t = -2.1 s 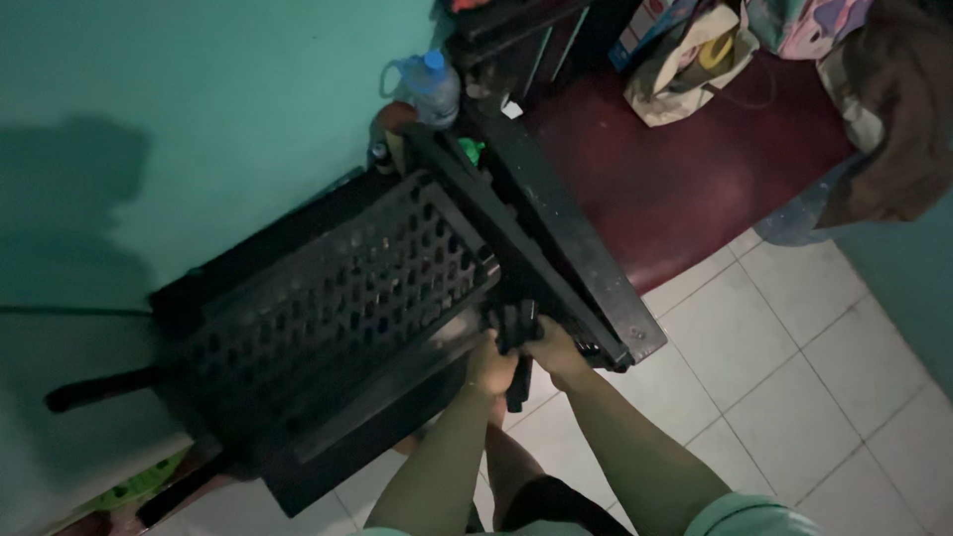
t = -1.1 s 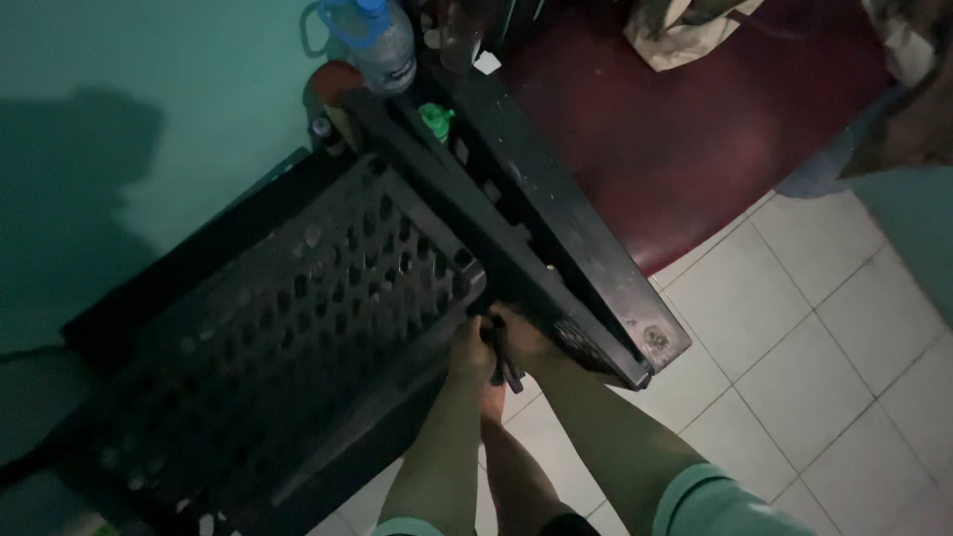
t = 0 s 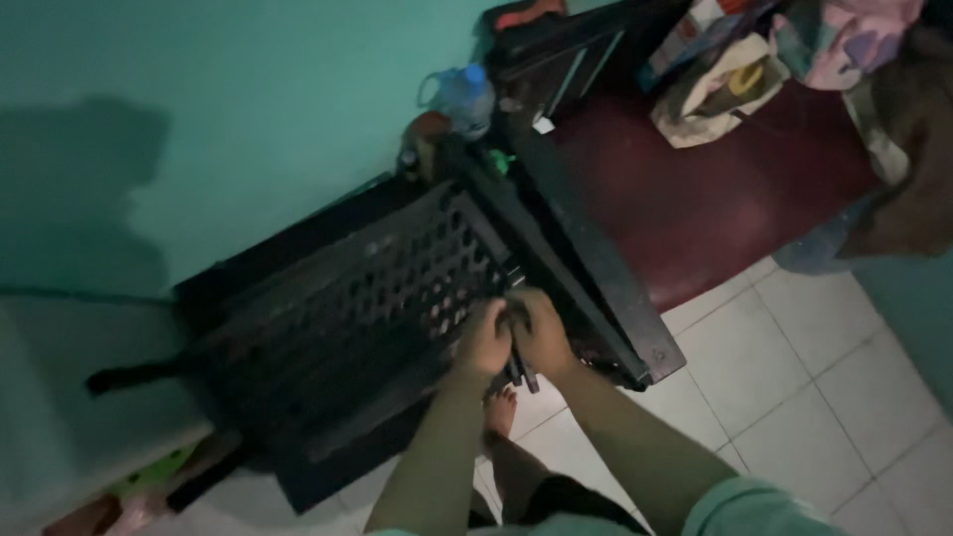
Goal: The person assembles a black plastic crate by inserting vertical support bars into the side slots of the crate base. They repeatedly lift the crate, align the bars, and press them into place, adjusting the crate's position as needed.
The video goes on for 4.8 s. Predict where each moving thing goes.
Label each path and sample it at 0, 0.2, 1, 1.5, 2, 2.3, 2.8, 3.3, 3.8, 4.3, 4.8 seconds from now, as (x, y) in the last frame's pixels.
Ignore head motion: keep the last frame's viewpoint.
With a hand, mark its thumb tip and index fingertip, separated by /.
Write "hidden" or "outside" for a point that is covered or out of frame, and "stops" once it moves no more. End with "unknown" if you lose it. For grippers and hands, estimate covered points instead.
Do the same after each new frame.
black plastic support bar: (140, 374) (140, 374) (197, 348) (144, 344) (159, 336) (168, 337) (149, 329) (140, 314) (298, 315) (465, 308) (536, 344)
left hand: (503, 323)/(502, 302) (437, 308)/(431, 282) (183, 381)/(167, 364) (165, 386)/(155, 376) (188, 383)/(157, 360) (200, 373)/(171, 355) (216, 379)/(170, 349) (167, 350)/(151, 330) (293, 340)/(295, 330) (461, 313)/(451, 301) (537, 349)/(521, 321)
right hand: (518, 317)/(512, 294) (450, 292)/(438, 272) (192, 354)/(163, 337) (140, 360)/(110, 325) (123, 361)/(110, 329) (133, 362)/(120, 332) (57, 363)/(54, 336) (62, 339)/(60, 293) (267, 329)/(296, 295) (453, 295)/(475, 273) (550, 330)/(554, 320)

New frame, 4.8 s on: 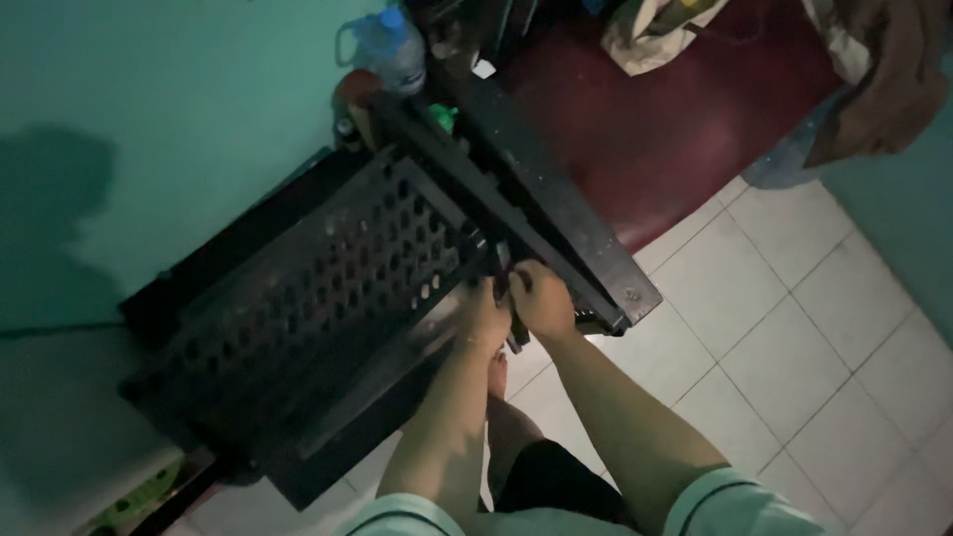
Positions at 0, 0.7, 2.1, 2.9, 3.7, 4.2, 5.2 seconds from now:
black perforated plastic crate base: (313, 313) (313, 313) (313, 313) (313, 313) (313, 313) (292, 317) (267, 327)
black plastic support bar: (176, 503) (176, 503) (176, 503) hidden (171, 479) (154, 487) (83, 520)
left hand: (505, 295)/(487, 271) (495, 319)/(482, 288) (415, 300)/(401, 272) (111, 461)/(97, 459) (189, 477)/(179, 449) (161, 494)/(145, 475) (128, 501)/(123, 491)
right hand: (513, 274)/(517, 264) (500, 294)/(500, 277) (410, 280)/(398, 270) (143, 426)/(114, 417) (199, 474)/(150, 460) (174, 484)/(134, 485) outside/(80, 508)

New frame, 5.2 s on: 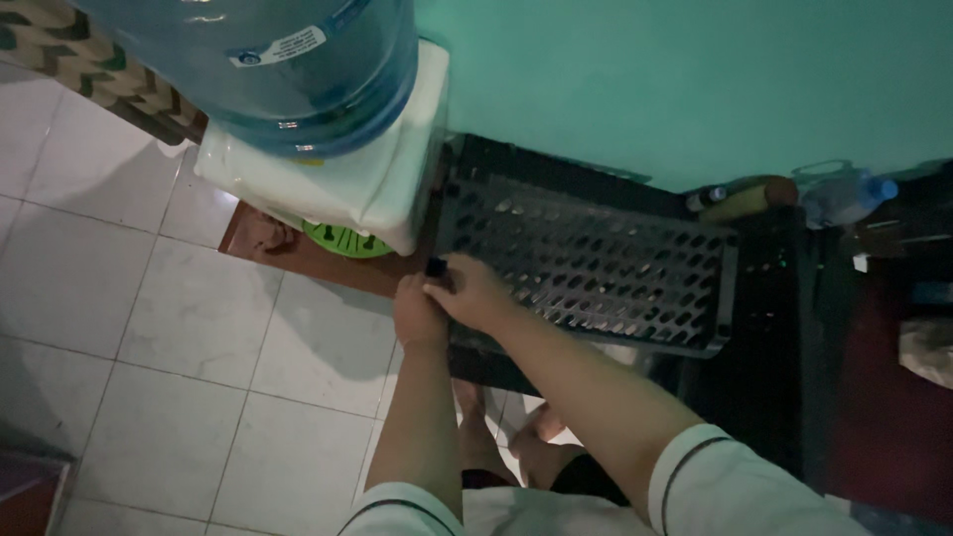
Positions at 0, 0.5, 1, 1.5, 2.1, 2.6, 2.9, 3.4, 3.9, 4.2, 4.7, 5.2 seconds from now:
black perforated plastic crate base: (584, 268) (579, 270) (579, 270) (579, 270) (579, 270) (579, 270) (579, 270) (579, 270) (566, 289) (568, 294) (544, 295) (516, 294)
black plastic support bar: (436, 274) (519, 263) (667, 291) (757, 351) (692, 389) (674, 389) (673, 393) hidden hidden hidden hidden hidden
left hand: (434, 286)/(433, 276) (530, 294)/(509, 255) (663, 316)/(661, 283) (746, 370)/(746, 338) (675, 408)/(678, 377) (661, 414)/(659, 381) (668, 410)/(671, 384) (714, 366)/(724, 351) (698, 322)/(712, 308) (709, 311)/(720, 293) (737, 283)/(728, 253) (734, 282)/(711, 243)
right hand: (428, 286)/(437, 265) (516, 270)/(528, 250) (665, 302)/(685, 287) (763, 357)/(774, 355) (708, 399)/(721, 385) (711, 386)/(705, 381) (687, 399)/(707, 378) (721, 346)/(725, 335) (716, 342)/(717, 345) (733, 328)/(727, 330) (709, 297)/(706, 277) (673, 280)/(666, 267)

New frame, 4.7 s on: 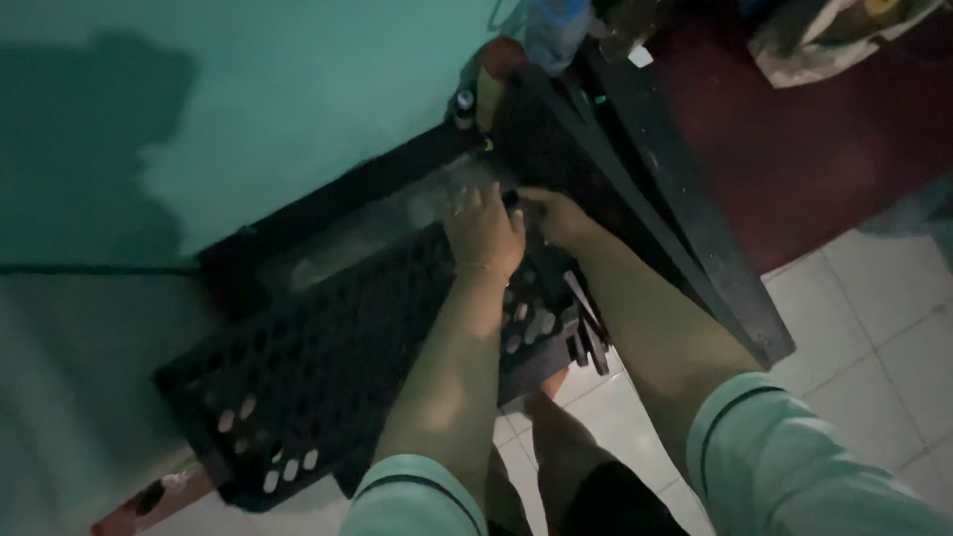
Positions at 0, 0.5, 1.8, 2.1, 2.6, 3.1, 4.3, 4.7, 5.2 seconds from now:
black perforated plastic crate base: (365, 354) (349, 365) (360, 363) (353, 363) (370, 360) (375, 337) (385, 303) (384, 297) (403, 277)
left hand: (517, 212)/(491, 183) (519, 206)/(475, 179) (579, 318)/(571, 273) (581, 317)/(569, 282) (597, 305)/(572, 270) (598, 298)/(578, 277) (630, 263)/(609, 258) (586, 256)/(570, 210) (366, 303)/(332, 276)
right hand: (532, 215)/(519, 195) (504, 209)/(490, 201) (561, 313)/(553, 307) (560, 314)/(551, 305) (566, 310)/(553, 298) (546, 312)/(541, 294) (609, 249)/(584, 238) (578, 271)/(577, 244) (534, 251)/(534, 225)

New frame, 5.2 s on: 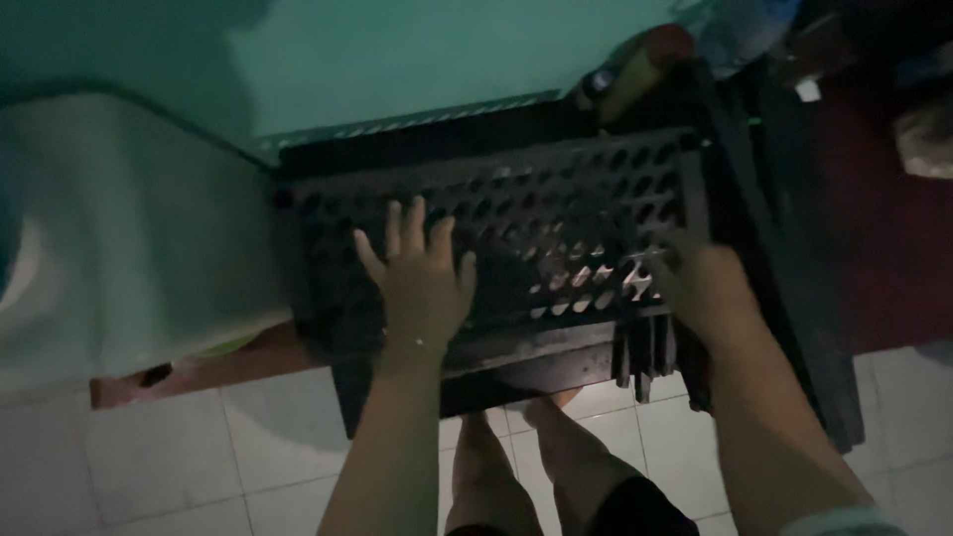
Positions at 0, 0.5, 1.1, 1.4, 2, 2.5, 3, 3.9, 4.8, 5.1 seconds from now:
black perforated plastic crate base: (491, 246) (464, 248) (485, 249) (488, 246) (495, 254) (487, 256) (494, 241) (463, 260) (482, 266) (473, 267)
left hand: (467, 258)/(442, 218) (330, 231)/(289, 190) (242, 169)/(260, 181) (245, 172)/(275, 179) (283, 193)/(290, 201) (326, 333)/(339, 325) (350, 311)/(364, 305) (440, 218)/(402, 161) (456, 193)/(453, 166) (508, 199)/(498, 153)
right hand: (650, 264)/(658, 237) (367, 200)/(345, 170) (275, 189)/(297, 179) (268, 184)/(300, 175) (257, 203)/(293, 187) (276, 335)/(277, 310) (266, 345)/(289, 327) (553, 304)/(538, 313) (535, 329)/(522, 331) (589, 342)/(585, 346)

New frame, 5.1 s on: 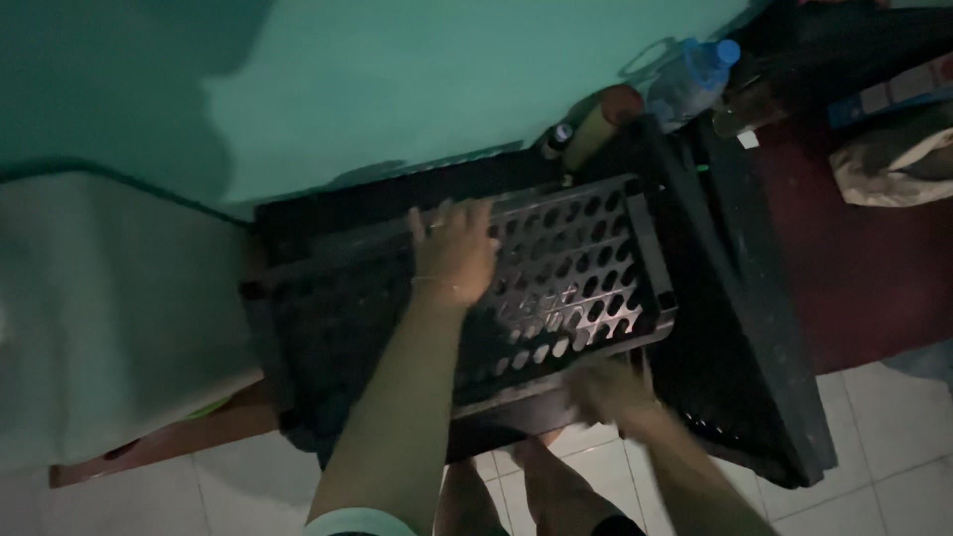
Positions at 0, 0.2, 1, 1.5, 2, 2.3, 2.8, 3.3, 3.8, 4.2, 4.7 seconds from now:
black perforated plastic crate base: (459, 310) (449, 312) (428, 309) (424, 308) (431, 300) (441, 307) (465, 308) (460, 311) (458, 303) (455, 305) (444, 311)
left hand: (492, 243)/(481, 198) (573, 301)/(570, 221) (596, 354)/(621, 341) (586, 373)/(621, 336) (443, 225)/(404, 198) (399, 231)/(372, 229) (328, 238)/(271, 259) (322, 261)/(259, 287) (327, 256)/(269, 276) (322, 252)/(271, 271) (141, 275)/(241, 271)
right hand: (574, 378)/(570, 381) (682, 325)/(677, 297) (639, 310)/(626, 291) (619, 186)/(626, 204) (624, 166)/(626, 190) (623, 176)/(624, 200) (621, 169)/(615, 199) (620, 173)/(615, 197) (454, 223)/(461, 197) (375, 249)/(410, 225) (381, 244)/(433, 235)

